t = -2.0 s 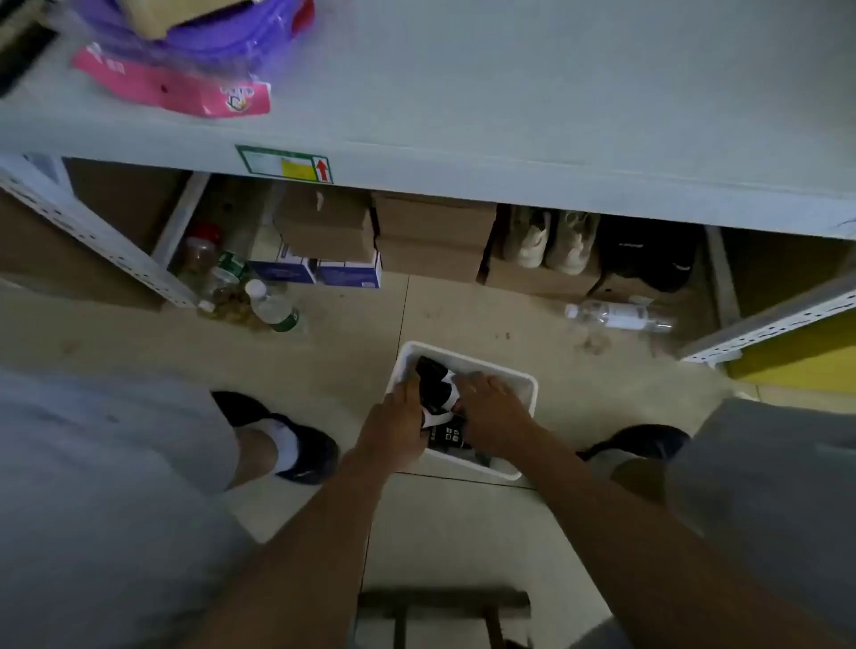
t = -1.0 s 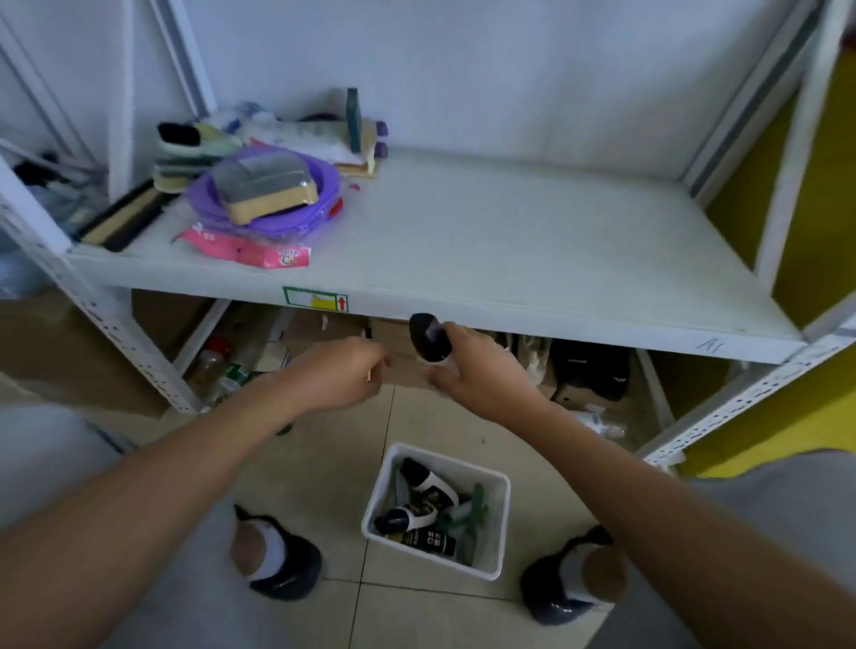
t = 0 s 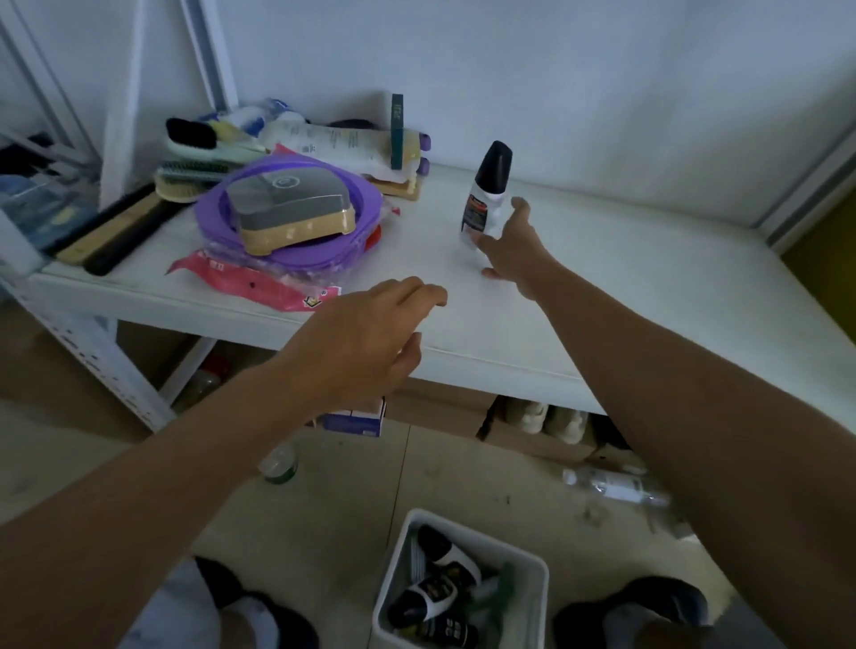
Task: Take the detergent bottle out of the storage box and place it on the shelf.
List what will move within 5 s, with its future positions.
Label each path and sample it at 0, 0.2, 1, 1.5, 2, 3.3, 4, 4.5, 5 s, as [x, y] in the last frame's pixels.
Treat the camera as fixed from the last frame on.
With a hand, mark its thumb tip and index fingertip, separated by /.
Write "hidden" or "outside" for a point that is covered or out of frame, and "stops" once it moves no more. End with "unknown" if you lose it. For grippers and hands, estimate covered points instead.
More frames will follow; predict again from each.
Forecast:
white bottle with black cap: [423, 601] [423, 601] [420, 609] [417, 575] [523, 289] [534, 217] stops
white bottle with black cap: [448, 557] [448, 557] [448, 557] [448, 557] [448, 557] [448, 557] [444, 554] [462, 517] [574, 303]
left hand: [422, 337]/[442, 299] [427, 379]/[447, 342] [442, 472]/[468, 435] [426, 470]/[453, 439] [415, 373]/[425, 340] [423, 446]/[445, 399] [410, 489]/[444, 424] [425, 472]/[452, 418] [416, 401]/[428, 378]
right hand: [475, 235]/[508, 203] [510, 297]/[524, 255] [435, 605]/[430, 581] [419, 598]/[420, 564] [508, 293]/[531, 279] [492, 418]/[490, 411] [463, 568]/[464, 558] [459, 535]/[474, 517] [557, 326]/[578, 316]

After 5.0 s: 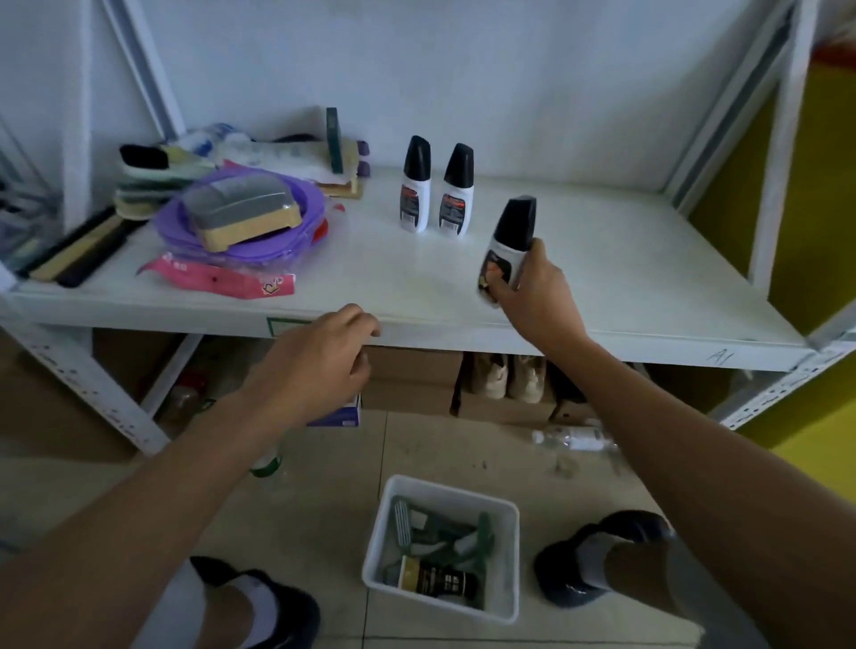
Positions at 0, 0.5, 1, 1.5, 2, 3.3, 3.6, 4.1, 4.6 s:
white bottle with black cap: [507, 250] [513, 185] [521, 191] stops
black and gold tube: [437, 579] [437, 579] [437, 579] [437, 579] [423, 573] [558, 203] stops
left hand: [369, 353]/[379, 332] [402, 348]/[415, 325] [383, 390]/[397, 337] [379, 460]/[403, 374] [389, 476]/[412, 399] [435, 354]/[432, 337] [453, 369]/[438, 364] [428, 432]/[434, 382] [404, 500]/[428, 425]
right hand: [493, 272]/[513, 263] [503, 214]/[522, 203] [464, 319]/[492, 272] [438, 522]/[432, 501] [440, 578]/[438, 563] [538, 215]/[555, 198] [535, 225]/[550, 218] [533, 265]/[539, 273] [456, 487]/[470, 479]

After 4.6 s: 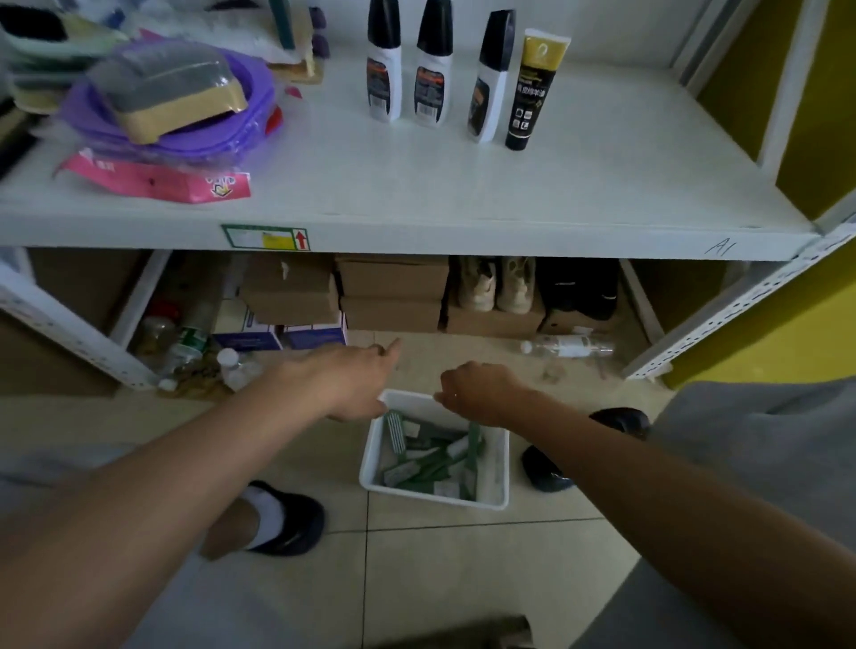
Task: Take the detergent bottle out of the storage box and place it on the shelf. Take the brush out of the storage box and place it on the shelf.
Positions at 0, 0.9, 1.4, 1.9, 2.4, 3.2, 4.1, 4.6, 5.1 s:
green brush with white bristles: [473, 448] [459, 442] [448, 377] [390, 177] [374, 163] stops
dark green brush with white bristles: hidden hidden hidden [406, 467] [406, 467] [406, 467] [409, 440] [411, 311] [413, 162]
left hand: [389, 399]/[408, 331] [395, 397]/[403, 355] [410, 347]/[424, 299] [347, 262]/[351, 219] [348, 269]/[347, 227] [378, 367]/[398, 316] [389, 381]/[408, 333] [349, 277]/[343, 259] [326, 239]/[328, 207]
right hand: [440, 390]/[453, 384] [473, 433]/[468, 423] [480, 381]/[471, 376] [392, 198]/[390, 216] [396, 201]/[384, 190] [425, 424]/[426, 425] [408, 443]/[404, 436] [411, 316]/[421, 315] [411, 150]/[423, 146]

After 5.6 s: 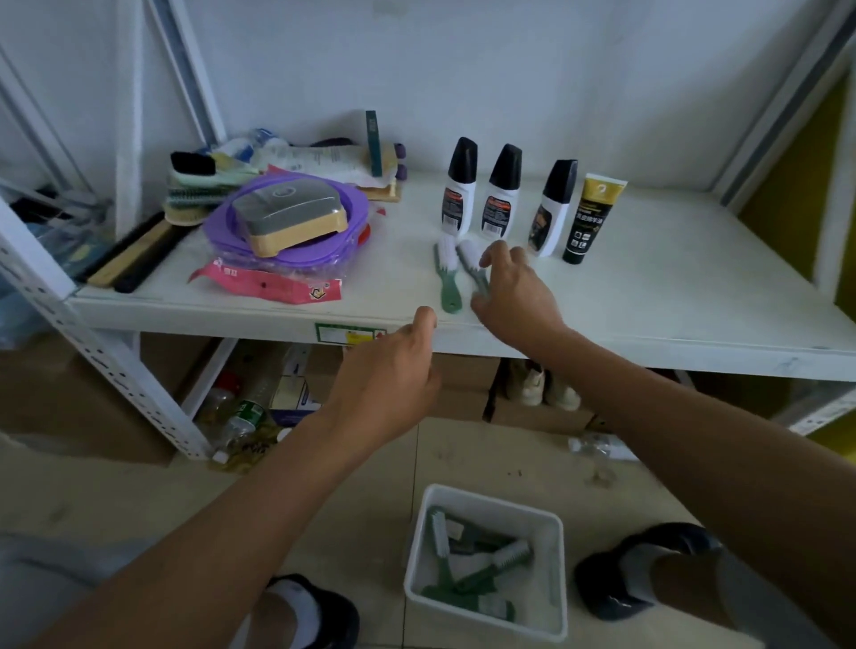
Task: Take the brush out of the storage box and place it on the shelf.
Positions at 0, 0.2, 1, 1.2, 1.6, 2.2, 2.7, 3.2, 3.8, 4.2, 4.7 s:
green brush with white bristles: [441, 547] [441, 547] [441, 547] [441, 547] [440, 541] [454, 511] [523, 304] [509, 278] stops
left hand: [428, 351]/[430, 327] [433, 394]/[435, 367] [431, 493]/[448, 447] [425, 501]/[443, 456] [422, 498]/[443, 450] [439, 477]/[455, 431] [440, 426]/[452, 398] [468, 433]/[486, 374] [447, 463]/[458, 442] [453, 484]/[469, 446] [438, 491]/[457, 463]
right hand: [481, 292]/[486, 265] [488, 340]/[482, 323] [457, 537]/[463, 532] [451, 558]/[456, 554] [444, 557]/[445, 555] [466, 511]/[458, 499] [535, 315]/[531, 305] [520, 275]/[521, 269] [514, 408]/[505, 392] [488, 520]/[484, 514] [462, 595]/[462, 598]

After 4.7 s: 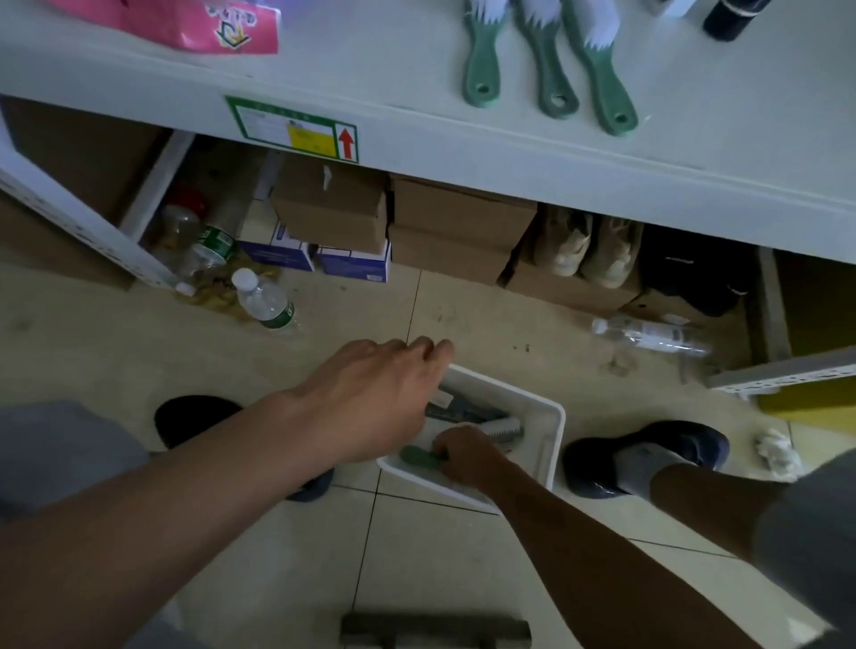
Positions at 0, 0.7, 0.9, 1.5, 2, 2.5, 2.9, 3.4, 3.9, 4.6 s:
green brush with white bristles: [435, 462] [464, 416] [505, 374] [797, 34] [673, 63] stops
green brush with white bristles: [492, 430] [492, 430] [492, 430] [492, 430] [492, 430] [492, 430] [492, 430] [462, 440] [467, 405] outside
left hand: [419, 382]/[449, 349] [429, 358]/[454, 342] [445, 319]/[469, 316] [478, 324]/[487, 302] [479, 321]/[488, 300] [431, 371]/[463, 303] [392, 358]/[437, 296] [376, 374]/[404, 317] [395, 351]/[435, 277] [464, 301]/[510, 204]
right hand: [440, 462]/[440, 463] [459, 405]/[459, 402] [502, 362]/[504, 349] [782, 53]/[818, 42] [738, 113]/[668, 58] [596, 296]/[597, 280] [491, 421]/[491, 407] [464, 426]/[467, 428] [465, 412]/[458, 397] outside

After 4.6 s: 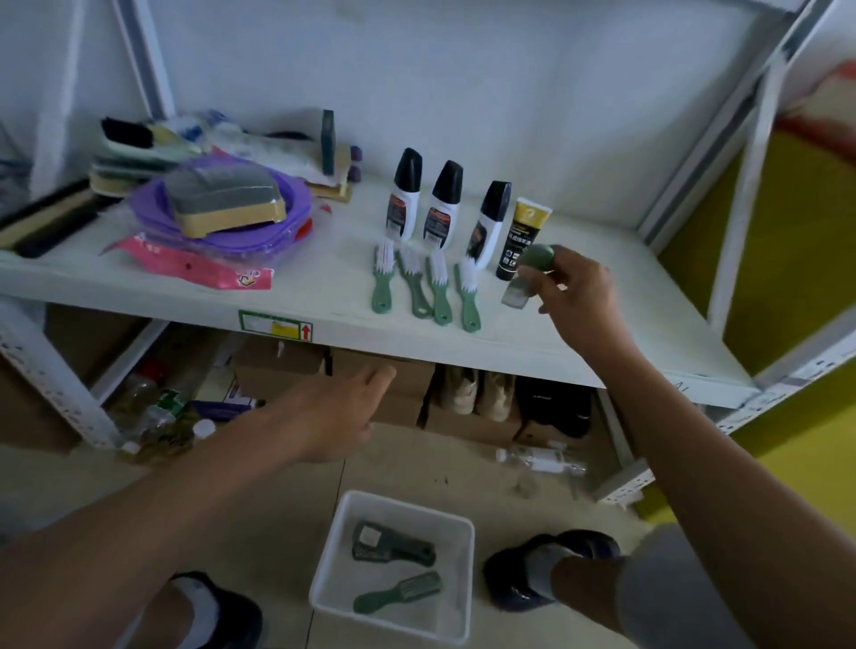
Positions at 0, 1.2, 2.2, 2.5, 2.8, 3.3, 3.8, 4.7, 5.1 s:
green brush with white bristles: [527, 276] [499, 308] stops
green brush with white bristles: [399, 593] [399, 593] [395, 536] [437, 442] [541, 317] [541, 311] [550, 311] [538, 323] [538, 323]
left hand: [374, 414]/[397, 360] [355, 481]/[388, 419] [351, 495]/[377, 431] [363, 489]/[386, 421] [391, 432]/[412, 371] [394, 427]/[418, 373] [392, 429]/[413, 362] [348, 485]/[367, 445] [349, 496]/[367, 448]
right hand: [530, 269]/[522, 261] [418, 524]/[406, 511] [390, 521]/[377, 485] [437, 420]/[436, 386] [572, 318]/[584, 311] [561, 352]/[549, 315] [543, 333]/[549, 327] [410, 542]/[409, 534] [397, 545]/[397, 541]

